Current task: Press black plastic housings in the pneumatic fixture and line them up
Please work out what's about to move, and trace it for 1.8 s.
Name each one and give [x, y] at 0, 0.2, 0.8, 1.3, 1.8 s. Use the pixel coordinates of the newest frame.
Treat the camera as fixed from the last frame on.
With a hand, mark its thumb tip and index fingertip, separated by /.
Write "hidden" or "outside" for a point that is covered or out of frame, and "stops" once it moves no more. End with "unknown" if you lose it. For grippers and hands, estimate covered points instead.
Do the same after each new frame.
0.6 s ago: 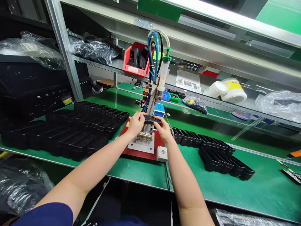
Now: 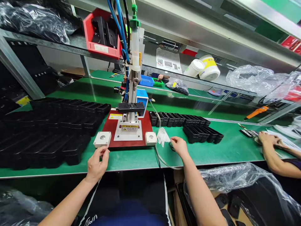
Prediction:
black rubber O-ring: [173, 146] [173, 147] [132, 102] hidden hidden
left hand: [107, 152]/[108, 148] [109, 151]/[110, 148] [112, 153]/[114, 149] [112, 153]/[115, 150] [101, 147]/[101, 139]
right hand: [172, 140]/[171, 139] [171, 145]/[171, 144] [143, 110]/[140, 108] [126, 110]/[125, 101] [154, 134]/[153, 129]

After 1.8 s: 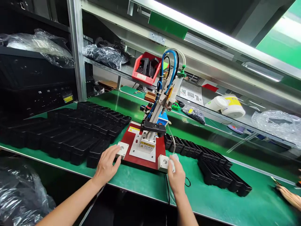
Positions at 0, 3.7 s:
left hand: [119, 158]/[123, 151] outside
right hand: [171, 161]/[169, 154] outside

